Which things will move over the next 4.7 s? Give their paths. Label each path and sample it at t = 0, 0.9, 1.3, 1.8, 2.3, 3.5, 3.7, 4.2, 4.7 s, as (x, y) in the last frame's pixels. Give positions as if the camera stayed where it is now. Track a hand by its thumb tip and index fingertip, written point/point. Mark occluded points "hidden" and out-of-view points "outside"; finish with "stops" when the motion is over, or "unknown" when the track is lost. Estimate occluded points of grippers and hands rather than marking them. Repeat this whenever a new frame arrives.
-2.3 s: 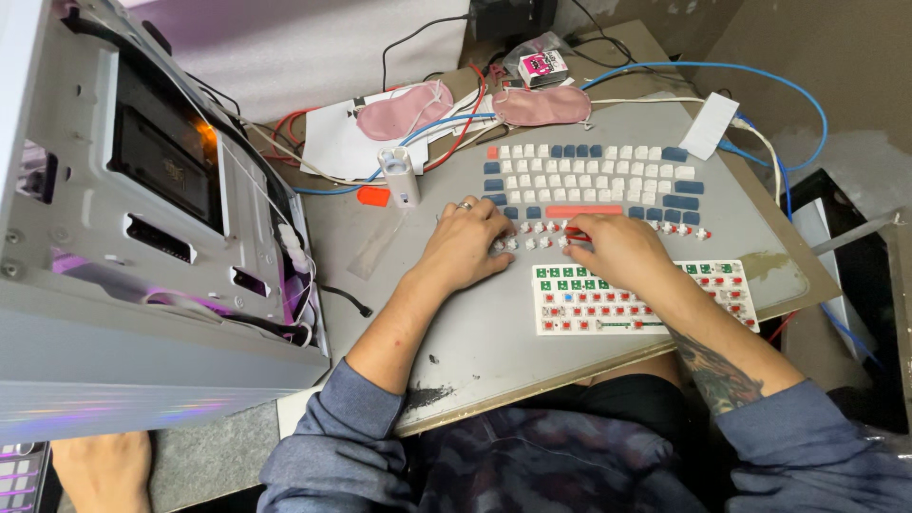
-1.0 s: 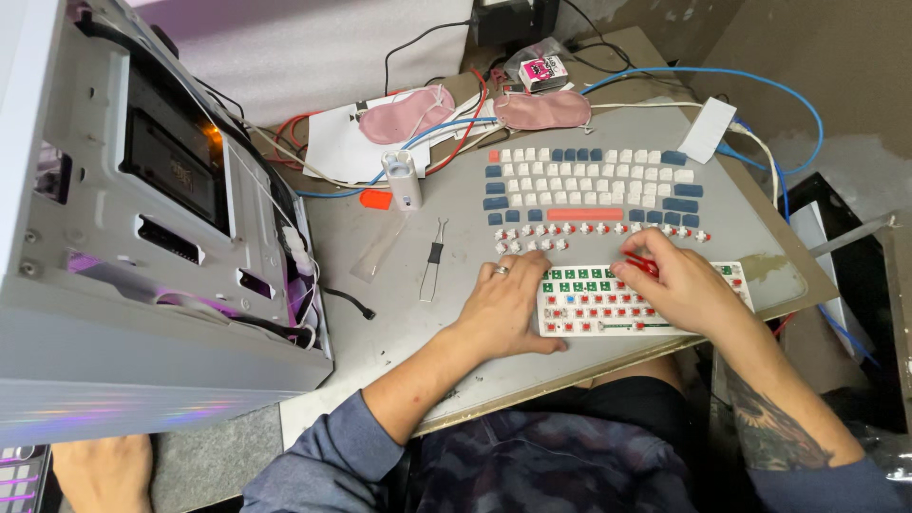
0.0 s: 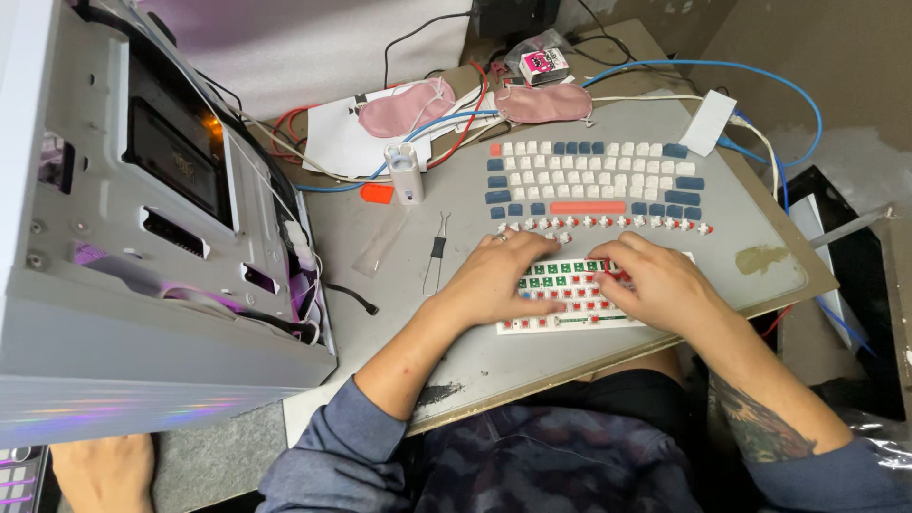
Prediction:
red switch puller: (616, 271) (613, 279) (631, 278) (632, 278) (605, 278) (587, 278) stops
left hand: (558, 313)/(555, 247) (569, 322)/(560, 256) (565, 339)/(567, 255) stops
right hand: (600, 281)/(597, 259) (604, 292)/(597, 267) (621, 288)/(615, 267) (625, 291)/(623, 268) (601, 290)/(598, 267) (587, 284)/(594, 274) stops

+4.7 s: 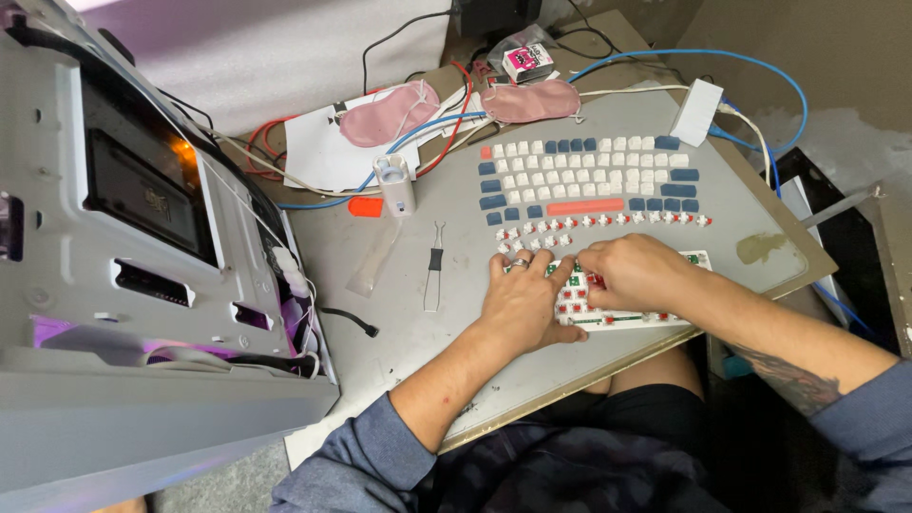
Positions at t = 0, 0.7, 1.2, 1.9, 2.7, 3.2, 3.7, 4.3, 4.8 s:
white keyboard base with red switches: (606, 292) (606, 293) (612, 295) (624, 296) (624, 296) (624, 296) (616, 293) stops
red switch puller: (596, 281) (595, 284) (638, 236) (627, 237) (644, 239) (648, 248) (644, 271) (634, 276) (638, 276)
white and red key switch: hidden hidden (609, 240) (598, 235) hidden hidden (587, 237) stops
left hand: (580, 344)/(568, 258) (580, 347)/(569, 262) (594, 344)/(562, 247) (593, 242)/(592, 226) (586, 243)/(585, 231) (583, 237)/(577, 232) (569, 311)/(565, 257) (570, 339)/(565, 247) (567, 338)/(574, 249)
right hand: (597, 292)/(604, 278) (596, 291)/(599, 275) (620, 253)/(615, 231) (608, 249)/(605, 230) (628, 250)/(625, 230) (632, 263)/(629, 241) (628, 284)/(622, 262) (624, 290)/(617, 267) (630, 292)/(623, 268)

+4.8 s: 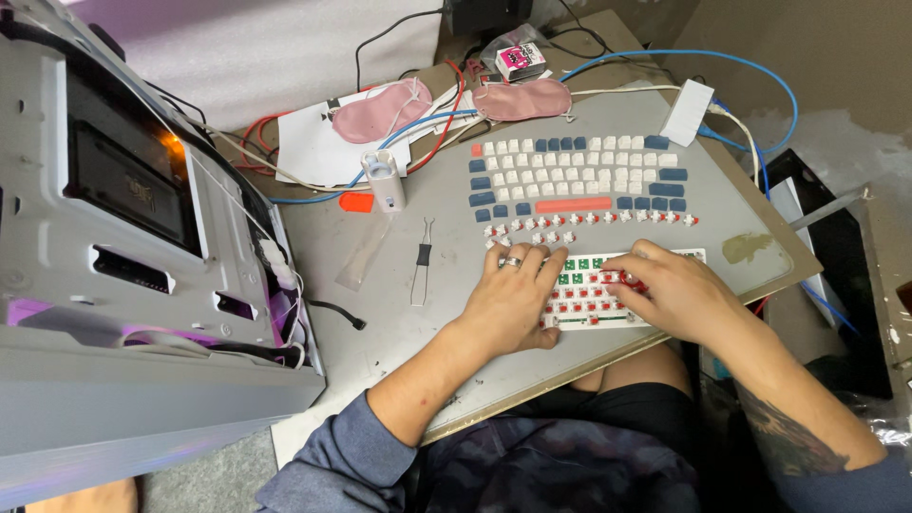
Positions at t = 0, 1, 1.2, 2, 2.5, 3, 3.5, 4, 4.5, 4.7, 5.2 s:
red switch puller: (624, 278) (638, 278) (641, 278) (645, 274) (622, 274) (615, 273) (610, 274) stops
left hand: (551, 337)/(561, 250) (526, 254)/(517, 248) (548, 259)/(531, 243) (554, 251)/(553, 242) (590, 346)/(587, 246) (583, 343)/(581, 248) (584, 345)/(580, 249) (584, 346)/(579, 253) (584, 345)/(581, 250) (586, 346)/(582, 250) (585, 345)/(578, 262)

